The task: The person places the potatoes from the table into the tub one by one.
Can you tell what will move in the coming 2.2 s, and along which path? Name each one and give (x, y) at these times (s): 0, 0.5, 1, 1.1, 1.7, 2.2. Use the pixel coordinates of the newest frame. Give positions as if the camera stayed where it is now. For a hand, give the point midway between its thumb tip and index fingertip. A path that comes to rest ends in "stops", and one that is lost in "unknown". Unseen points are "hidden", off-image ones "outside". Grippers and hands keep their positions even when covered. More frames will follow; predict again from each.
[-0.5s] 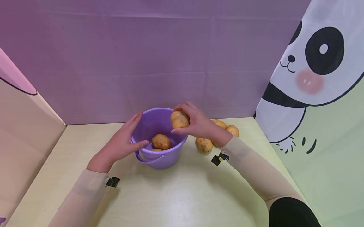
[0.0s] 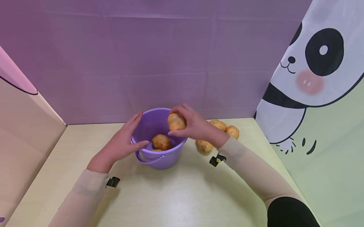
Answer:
roundish potato: (177, 122) (176, 124) (175, 125) (173, 142) stops

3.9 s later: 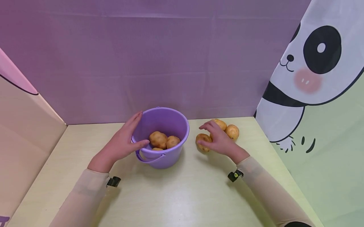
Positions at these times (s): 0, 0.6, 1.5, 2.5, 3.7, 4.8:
large speckled potato: (204, 143) (204, 143) (203, 141) (203, 141) (202, 139) (202, 134)

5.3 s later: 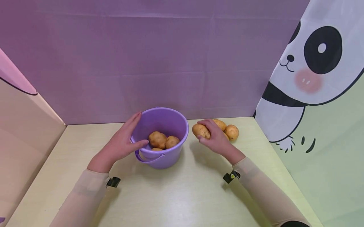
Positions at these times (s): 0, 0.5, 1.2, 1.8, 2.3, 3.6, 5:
large speckled potato: (201, 132) (201, 128) (200, 123) (199, 121) (196, 119) (185, 117) (167, 121)
right hand: (192, 130) (192, 126) (191, 122) (189, 119) (185, 117) (175, 115) (157, 121)

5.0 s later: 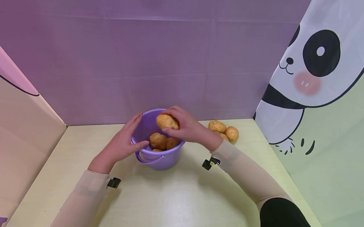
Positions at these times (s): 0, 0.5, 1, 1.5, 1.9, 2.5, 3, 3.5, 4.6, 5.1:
large speckled potato: (168, 122) (161, 125) (155, 126) (152, 127) (151, 128) (157, 144) stops
right hand: (158, 122) (152, 125) (146, 127) (143, 128) (142, 129) (144, 128) (152, 125) (171, 121) (199, 127) (204, 130)

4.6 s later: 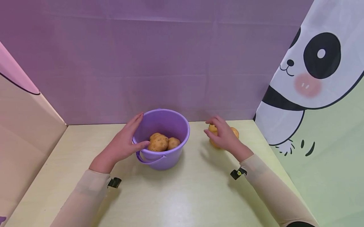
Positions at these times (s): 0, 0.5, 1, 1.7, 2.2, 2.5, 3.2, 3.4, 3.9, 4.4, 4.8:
right hand: (200, 128) (204, 131) (207, 133) (206, 137) (206, 138) (206, 138) (207, 138) (207, 138) (207, 137) (207, 135) (206, 134)

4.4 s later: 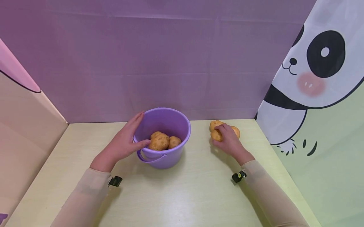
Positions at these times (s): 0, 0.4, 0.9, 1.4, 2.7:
smooth oval potato: (218, 136) (217, 134) (214, 130) (210, 125) (200, 114)
right hand: (208, 134) (207, 133) (204, 129) (200, 125) (190, 113)

